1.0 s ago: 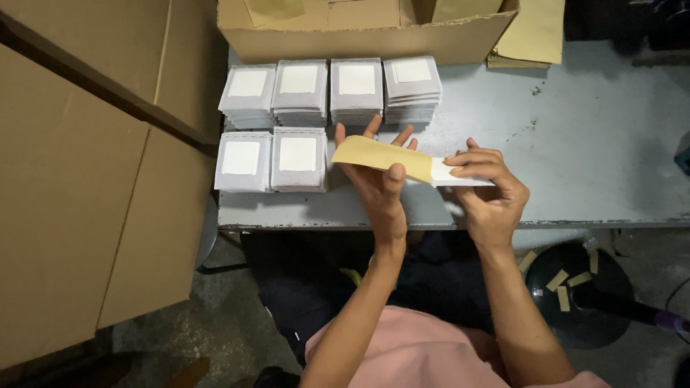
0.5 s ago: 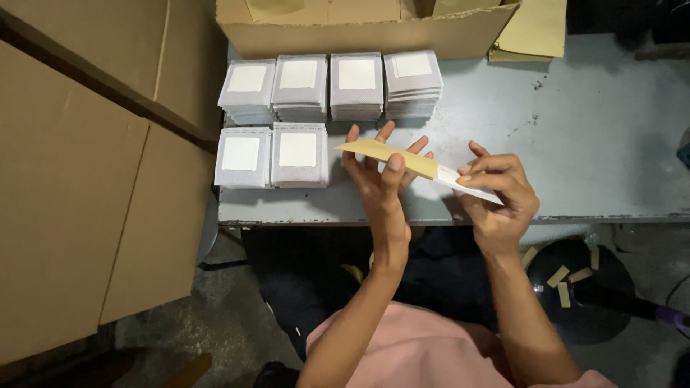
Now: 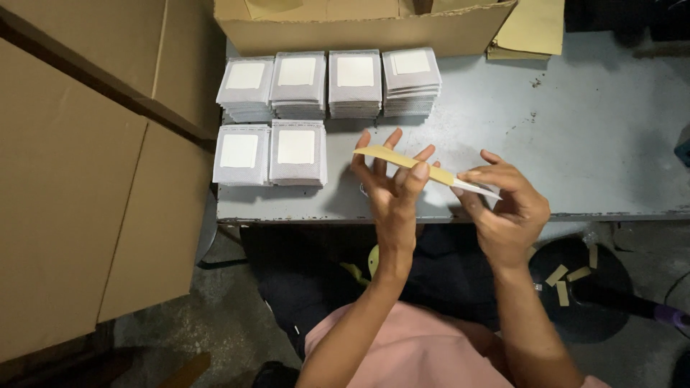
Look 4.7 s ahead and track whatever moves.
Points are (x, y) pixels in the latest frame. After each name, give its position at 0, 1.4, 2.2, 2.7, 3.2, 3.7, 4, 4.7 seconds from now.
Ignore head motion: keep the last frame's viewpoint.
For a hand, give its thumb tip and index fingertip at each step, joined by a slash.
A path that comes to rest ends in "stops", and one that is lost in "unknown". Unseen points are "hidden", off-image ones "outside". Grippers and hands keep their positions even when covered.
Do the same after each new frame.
tan paper envelope: (405, 163) (404, 166) (418, 170) (418, 172) (454, 163) (464, 162) (447, 189) (396, 154)
flat white sachet: (461, 184) (447, 191) hidden hidden hidden hidden hidden hidden
left hand: (425, 168)/(367, 136) (416, 163)/(372, 149) (431, 172)/(380, 148) (438, 173)/(383, 147) (415, 173)/(415, 192) (448, 208)/(437, 202) (426, 203)/(421, 182) (366, 171)/(369, 167)
right hand: (450, 181)/(470, 177) (441, 189)/(457, 189) (449, 190)/(459, 187) (448, 195)/(442, 184) (484, 163)/(516, 136) (496, 139)/(516, 105) (458, 176)/(459, 143) (419, 188)/(407, 151)

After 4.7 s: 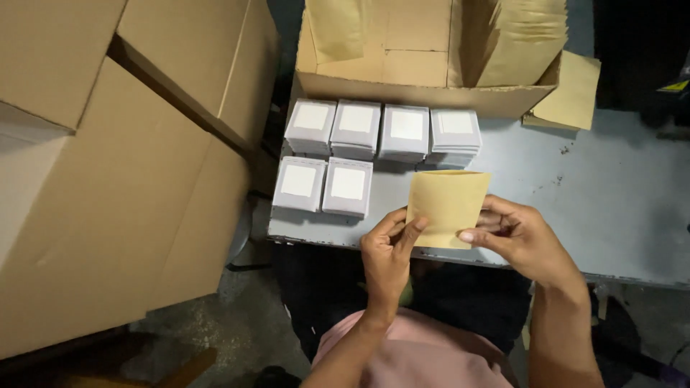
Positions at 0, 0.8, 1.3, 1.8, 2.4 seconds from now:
tan paper envelope: (446, 208) (417, 110) (350, 36) (341, 40) (343, 34)
left hand: (423, 221)/(422, 215) (373, 107)/(374, 101) (318, 13)/(320, 10) (307, 25)/(313, 9) (317, 36)/(321, 13)
right hand: (462, 239)/(453, 205) (432, 82)/(445, 105) (392, 10)/(386, 17) (373, 18)/(361, 12) (364, 21)/(366, 15)

